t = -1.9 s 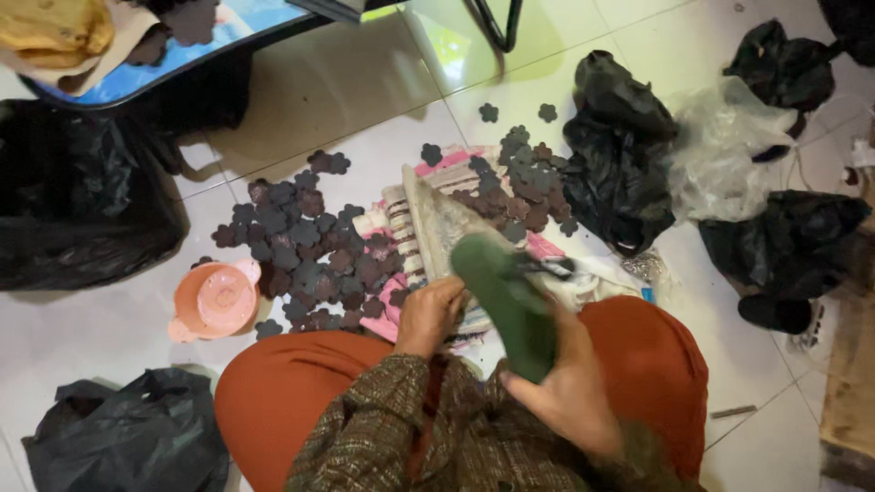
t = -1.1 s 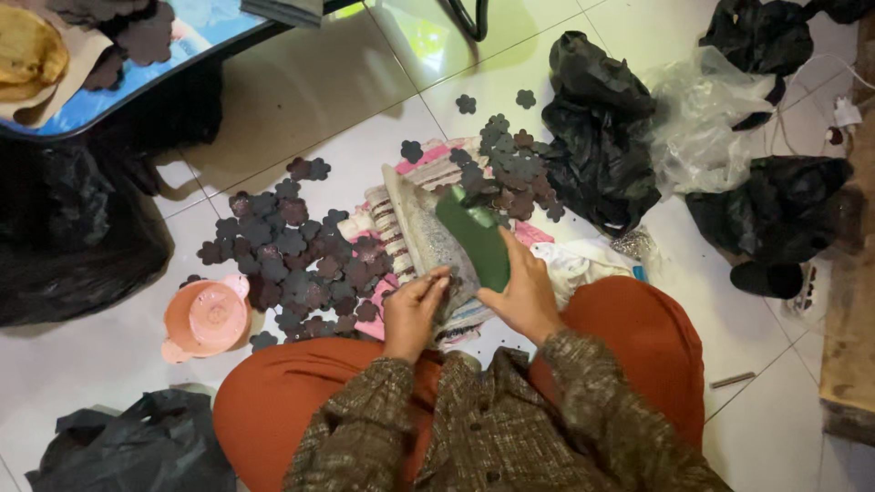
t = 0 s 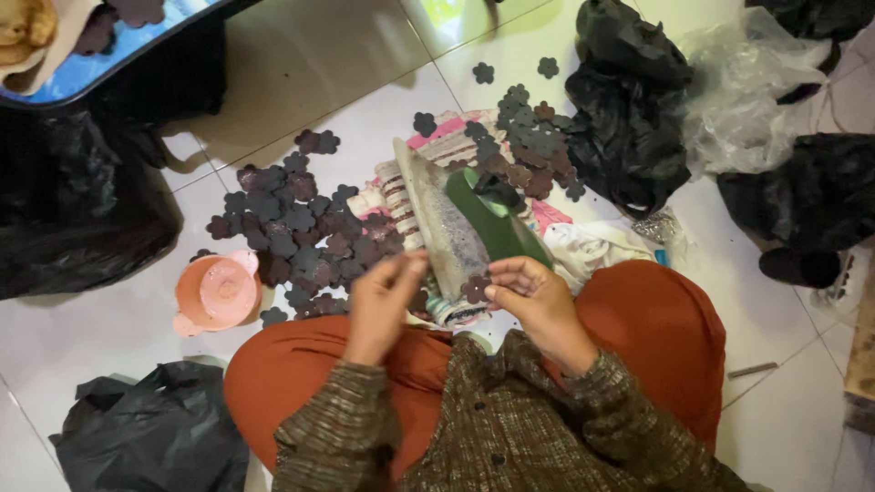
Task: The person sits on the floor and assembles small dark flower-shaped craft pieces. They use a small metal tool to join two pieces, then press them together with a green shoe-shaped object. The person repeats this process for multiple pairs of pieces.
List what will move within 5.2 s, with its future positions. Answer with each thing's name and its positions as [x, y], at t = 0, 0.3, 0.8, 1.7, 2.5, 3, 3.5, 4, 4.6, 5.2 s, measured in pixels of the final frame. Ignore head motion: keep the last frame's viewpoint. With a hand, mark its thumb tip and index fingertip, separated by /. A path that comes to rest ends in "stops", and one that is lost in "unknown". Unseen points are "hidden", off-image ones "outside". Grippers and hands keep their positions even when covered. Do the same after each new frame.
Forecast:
small metal punch tool: [406, 265] [438, 290] [443, 290] [344, 216] [342, 234] [286, 285] [241, 326] [245, 329] [270, 280] [283, 247]
dark flower-shaped piece: [476, 288] [468, 296] [469, 293] [584, 213] hidden hidden hidden hidden hidden hidden
left hand: [416, 266]/[423, 257] [457, 297]/[460, 278] [458, 295]/[462, 279] [352, 210]/[350, 196] [392, 202]/[384, 179] [311, 215]/[303, 205] [249, 322]/[242, 313] [252, 323]/[251, 316] [282, 277]/[275, 269] [295, 239]/[291, 233]
right hand: [492, 291]/[491, 273] [481, 299]/[479, 288] [486, 289]/[488, 282] [594, 210]/[597, 189] [331, 288]/[296, 221] [389, 243]/[387, 204] [394, 341]/[383, 306] [386, 343]/[375, 303] [402, 272]/[406, 245] [370, 279]/[376, 242]

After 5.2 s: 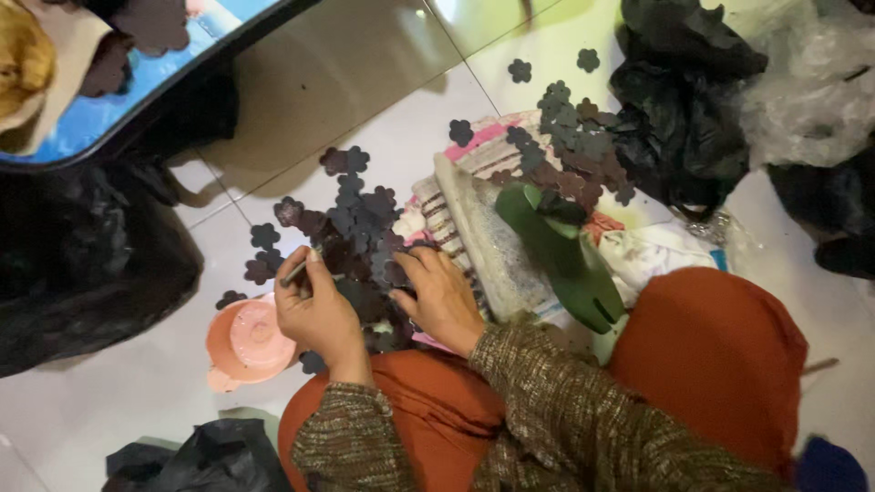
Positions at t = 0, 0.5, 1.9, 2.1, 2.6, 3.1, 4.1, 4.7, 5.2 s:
small metal punch tool: [299, 268] [285, 263] [286, 257] [286, 253] [282, 247] [294, 230] [355, 223] [389, 198] [411, 210]
dark flower-shaped piece: hidden [420, 288] [515, 277] stops
left hand: [311, 258]/[306, 251] [297, 250]/[292, 246] [304, 243]/[297, 239] [303, 241]/[296, 237] [300, 232]/[293, 228] [310, 213]/[304, 209] [374, 210]/[369, 203] [411, 185]/[406, 176] [601, 123]/[589, 113]
right hand: [396, 295]/[400, 255] [404, 302]/[412, 273] [509, 271]/[504, 256] [513, 279]/[511, 251] [566, 422]/[575, 384] [725, 312]/[736, 308] [702, 356]/[709, 353] [610, 318]/[616, 316] [672, 318]/[678, 316]

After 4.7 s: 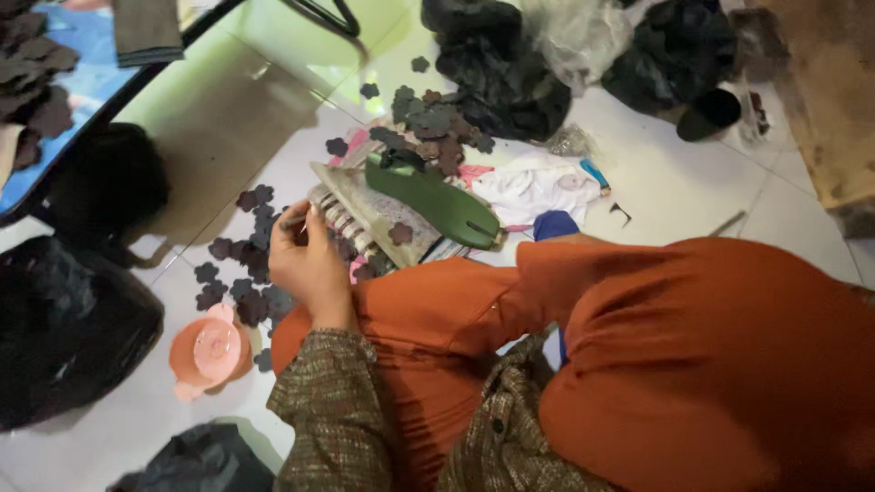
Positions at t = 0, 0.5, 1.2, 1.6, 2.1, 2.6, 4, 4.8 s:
green shoe last: [433, 200] [433, 200] [433, 200] [433, 200] [433, 200] [446, 183] [465, 186] [465, 186]
small metal punch tool: [298, 224] [320, 229] [350, 236] [339, 274] [357, 268] [349, 268] [354, 267] [363, 267]
left hand: [311, 209]/[306, 204] [407, 107]/[400, 104] [362, 234]/[358, 230] [348, 263]/[341, 255] [368, 260]/[363, 250] [359, 259]/[355, 251] [364, 258]/[361, 251] [373, 261]/[369, 256]
right hand: [562, 275]/[571, 273] [612, 253]/[620, 251] [575, 149]/[573, 137] [437, 252]/[426, 242] [427, 263]/[412, 250] [469, 225]/[484, 175] [437, 291]/[402, 207] [422, 285]/[409, 206]

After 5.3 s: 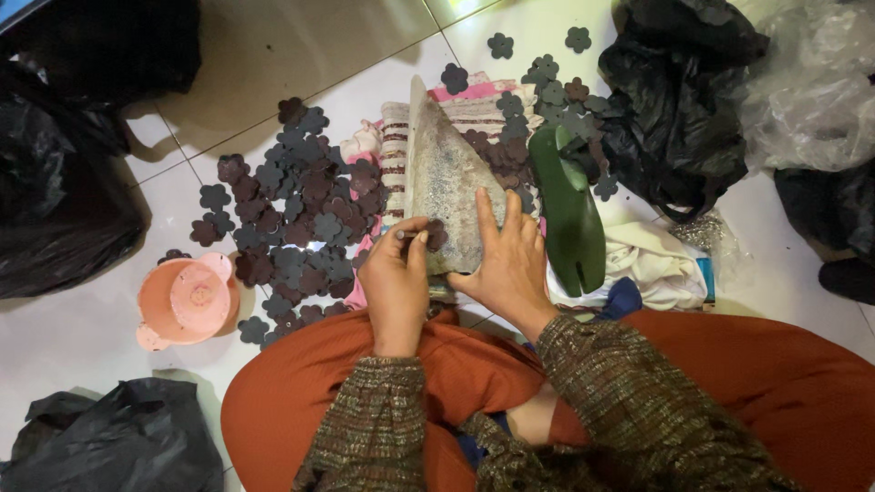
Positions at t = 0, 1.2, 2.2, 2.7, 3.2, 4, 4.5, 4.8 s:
green shoe last: [566, 208] [568, 191] [563, 181] [567, 168] [482, 254] [533, 213] [521, 205] [582, 193]
small metal punch tool: [410, 234] [444, 220] [431, 206] [444, 213] [448, 211] [454, 208] stops
left hand: [420, 236]/[419, 222] [444, 232]/[446, 222] [435, 218]/[439, 203] [444, 219]/[449, 204] [445, 225]/[442, 218] [455, 217]/[455, 207] stops
right hand: [455, 276]/[485, 187] [543, 235]/[607, 194] [545, 237]/[603, 197] [546, 257]/[582, 201] [501, 325]/[540, 239] [543, 322]/[582, 237] [524, 282]/[555, 229] [564, 240]/[614, 208]

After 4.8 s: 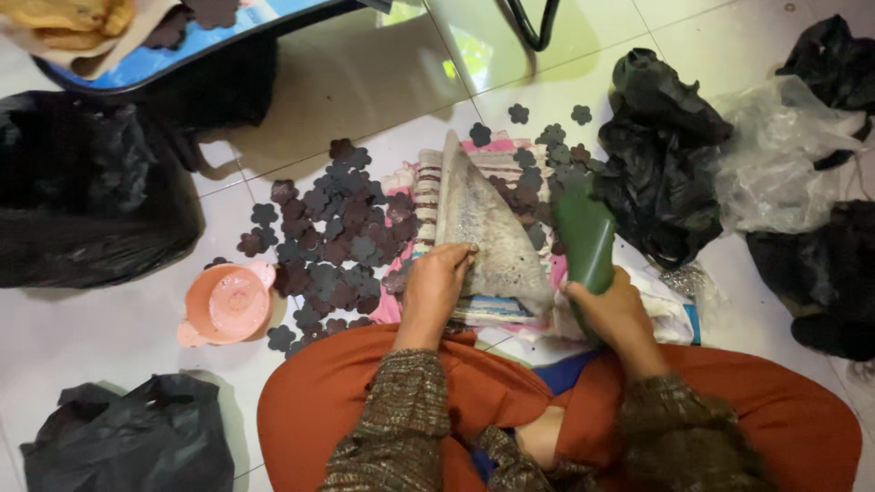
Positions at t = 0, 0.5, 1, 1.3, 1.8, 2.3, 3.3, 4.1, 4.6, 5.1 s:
small metal punch tool: [469, 251] [458, 245] [471, 259] [376, 240] [277, 235] [311, 229] [418, 256] [416, 258] [424, 257] [446, 259]
dark flower-shaped piece: hidden [466, 255] [494, 278] [499, 280] [540, 242] hidden hidden hidden hidden hidden
dark flower-shaped piece: hidden hidden hidden hidden hidden [411, 214] [456, 268] [449, 271] stops
left hand: [471, 258]/[471, 246] [466, 249]/[466, 243] [484, 267]/[480, 269] [391, 239]/[388, 223] [267, 233]/[272, 213] [310, 223]/[314, 205] [430, 258]/[430, 255] [425, 260]/[428, 246] [433, 262]/[435, 253] [448, 269]/[454, 259]
right hand: [566, 289]/[611, 264] [504, 285]/[504, 255] [506, 282]/[508, 258] [511, 285]/[514, 258] [523, 239]/[529, 215] [419, 231]/[420, 204] [471, 261]/[472, 246] [470, 253]/[468, 249] [471, 253]/[471, 250] [494, 254]/[493, 243]

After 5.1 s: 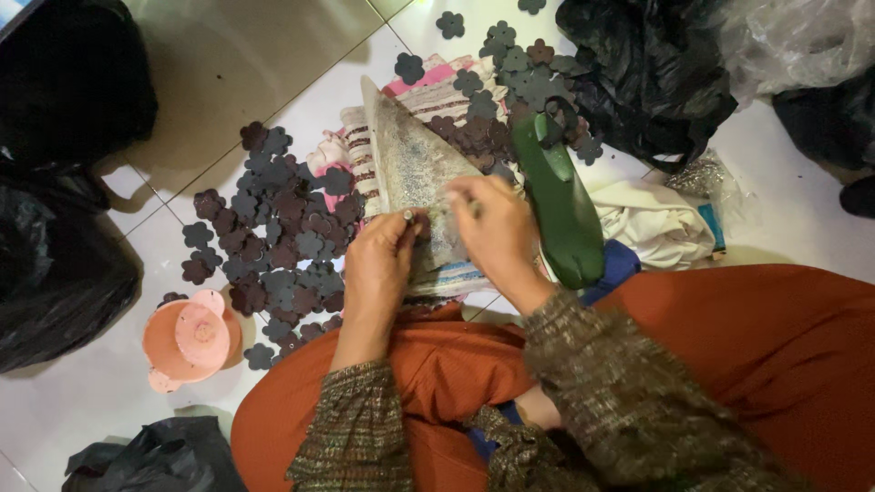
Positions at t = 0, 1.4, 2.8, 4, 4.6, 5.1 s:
green shoe last: [559, 198] [464, 225] [777, 173] [567, 181] stops
small metal punch tool: [409, 217] hidden [449, 194] [412, 203] [337, 202] [379, 195]
dark flower-shaped piece: [420, 225] hidden hidden [447, 207] [464, 206] [487, 165]
left hand: [414, 228]/[419, 215] [426, 209]/[429, 203] [450, 204]/[447, 189] [424, 210]/[425, 195] [350, 196]/[354, 179] [391, 188]/[393, 176]
right hand: [463, 196]/[460, 184] [465, 274]/[483, 186] [508, 297]/[517, 195] [462, 232]/[457, 191] [476, 211]/[477, 185] [600, 374]/[591, 360]

